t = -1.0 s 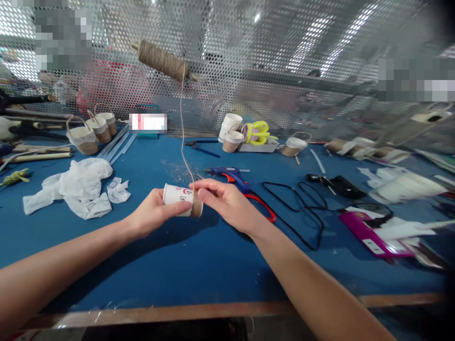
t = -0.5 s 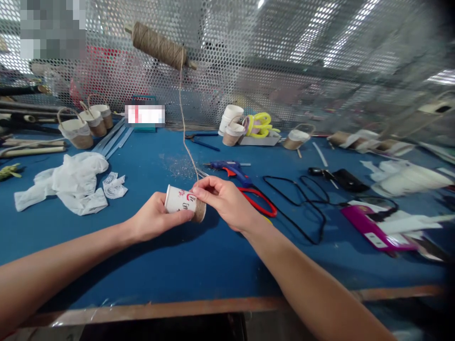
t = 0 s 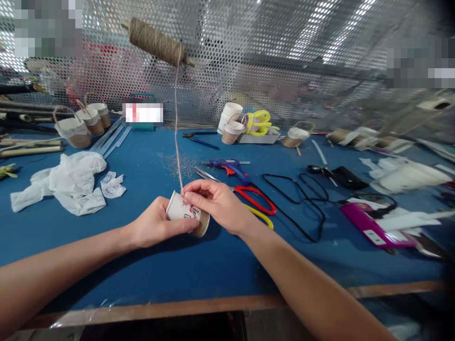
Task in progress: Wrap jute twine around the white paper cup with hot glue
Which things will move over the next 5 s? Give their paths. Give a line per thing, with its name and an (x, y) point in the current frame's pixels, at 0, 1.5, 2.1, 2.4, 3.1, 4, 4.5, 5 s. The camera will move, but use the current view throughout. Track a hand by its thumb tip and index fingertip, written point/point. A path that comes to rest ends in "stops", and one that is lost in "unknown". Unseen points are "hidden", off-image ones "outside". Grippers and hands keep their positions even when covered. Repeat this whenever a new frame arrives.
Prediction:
white paper cup with red print and twine band: (188, 214) (173, 192) stops
blue hot glue gun: (231, 168) (227, 185) (226, 190) (226, 190) (227, 192) stops
left hand: (197, 223)/(187, 229) (178, 185)/(181, 192) (180, 185)/(183, 192) (180, 185)/(183, 191) (180, 186)/(183, 190) (181, 187)/(185, 193) (182, 188)/(185, 193) (183, 192)/(187, 201)
right hand: (186, 194)/(184, 196) (219, 198)/(232, 206) (216, 202)/(216, 202) (217, 202)/(220, 205) (222, 204)/(218, 205) (230, 201)/(219, 206) (226, 200)/(218, 205) (223, 203)/(217, 203)

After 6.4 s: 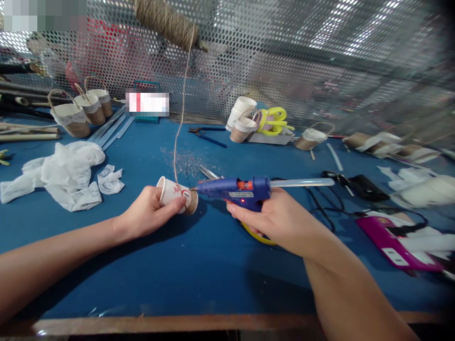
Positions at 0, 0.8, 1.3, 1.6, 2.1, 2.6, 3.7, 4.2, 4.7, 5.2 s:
blue hot glue gun: (238, 191) (241, 193) (242, 195) (243, 197) (241, 200) (242, 197) (247, 195) (244, 201) (250, 193) (260, 164)
left hand: (185, 199)/(180, 212) (183, 201)/(182, 211) (184, 200)/(185, 209) (185, 197)/(188, 208) (185, 195)/(189, 209) (185, 198)/(188, 209) (184, 202)/(180, 214) (185, 196)/(189, 204) (185, 206)/(175, 220) (185, 207)/(173, 220)
right hand: (229, 207)/(237, 214) (231, 210)/(235, 215) (232, 211)/(242, 218) (232, 212)/(248, 225) (233, 212)/(243, 220) (233, 213)/(241, 221) (237, 209)/(256, 224) (241, 212)/(235, 221) (234, 209)/(248, 218) (244, 173)/(251, 180)

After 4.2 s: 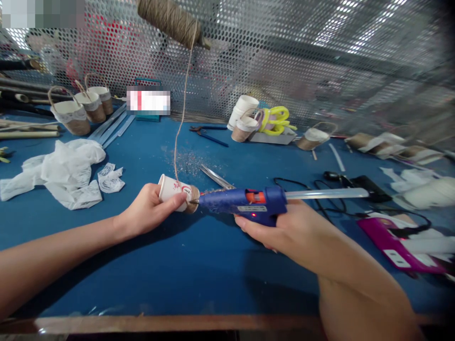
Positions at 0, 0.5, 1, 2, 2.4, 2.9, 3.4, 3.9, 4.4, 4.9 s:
white paper cup with red print and twine band: (179, 194) (182, 199) (182, 199) (185, 208) (187, 213) (187, 213) (186, 213) (186, 210) (180, 210) (182, 207)
blue hot glue gun: (248, 203) (253, 194) (263, 164) (247, 168) stops
left hand: (186, 196)/(190, 204) (186, 206)/(176, 220) (186, 207)/(174, 220) (192, 210)/(187, 222) (196, 217)/(196, 224) (193, 220)/(188, 232) (189, 227)/(183, 240) (189, 229)/(193, 231) (192, 200)/(190, 208) (193, 215)/(187, 211)
right hand: (243, 213)/(237, 221) (236, 209)/(250, 218) (246, 173)/(253, 180) (192, 183)/(196, 187) (203, 179)/(207, 183) (199, 185)/(203, 188) (196, 187)/(200, 192) (198, 182)/(205, 195) (196, 187)/(205, 199) (195, 187)/(202, 197)

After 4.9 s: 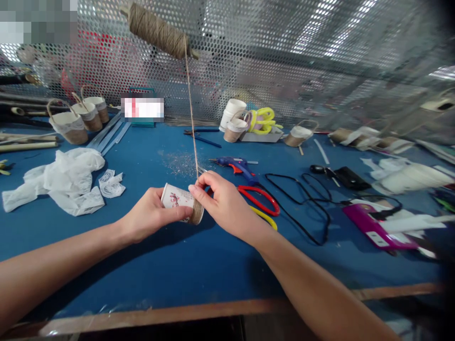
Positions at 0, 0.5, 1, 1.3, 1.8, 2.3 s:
white paper cup with red print and twine band: (182, 205) (186, 213) (189, 222) (200, 252) (195, 232) (184, 204)
spool of jute twine: (159, 31) (159, 31) (154, 16) (166, 17) (159, 10) outside
left hand: (192, 211)/(187, 208) (193, 227)/(192, 224) (200, 241)/(199, 236) (207, 270)/(207, 269) (207, 249)/(201, 247) (189, 186)/(185, 202)
right hand: (193, 186)/(200, 195) (190, 165)/(188, 167) (189, 124)/(177, 121) (189, 168)/(177, 173) (192, 146)/(183, 146) (201, 160)/(193, 169)

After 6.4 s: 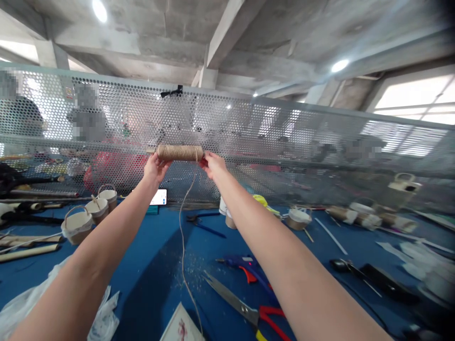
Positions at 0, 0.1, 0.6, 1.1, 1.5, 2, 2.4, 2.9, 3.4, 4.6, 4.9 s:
white paper cup with red print and twine band: (182, 329) (182, 329) (182, 329) (179, 327) (179, 329) outside outside outside (173, 335) (171, 318) (171, 317)
blue hot glue gun: (247, 268) (247, 268) (247, 268) (247, 268) (241, 270) (243, 323) (243, 323) (240, 271) (250, 292) outside outside
spool of jute twine: (180, 152) (181, 152) (167, 158) stops
left hand: (157, 152)/(159, 148) (158, 151)/(160, 150) (173, 209)/(167, 206) outside outside outside outside outside outside (175, 340)/outside (176, 340)/outside

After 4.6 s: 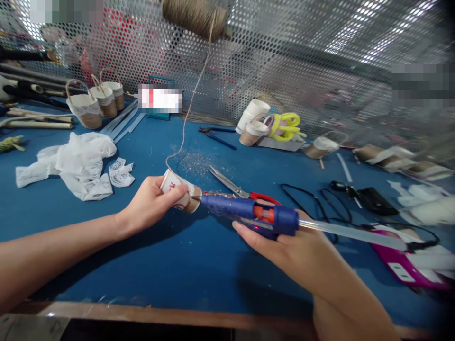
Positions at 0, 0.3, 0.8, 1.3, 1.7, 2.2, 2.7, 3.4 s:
blue hot glue gun: (255, 215) (256, 215) (259, 214) (263, 215) (261, 214) (257, 220) (269, 209) (268, 210)
left hand: (189, 186)/(189, 194) (190, 186)/(190, 195) (190, 187)/(190, 199) (190, 192)/(191, 204) (189, 191)/(191, 201) (190, 189)/(194, 196) (190, 200)/(183, 213) (189, 198)/(187, 211)
right hand: (242, 222)/(239, 230) (239, 223)/(243, 230) (242, 223)/(240, 223) (246, 223)/(245, 227) (245, 222)/(241, 226) (240, 229)/(238, 230) (254, 218)/(245, 224) (253, 221)/(250, 236)

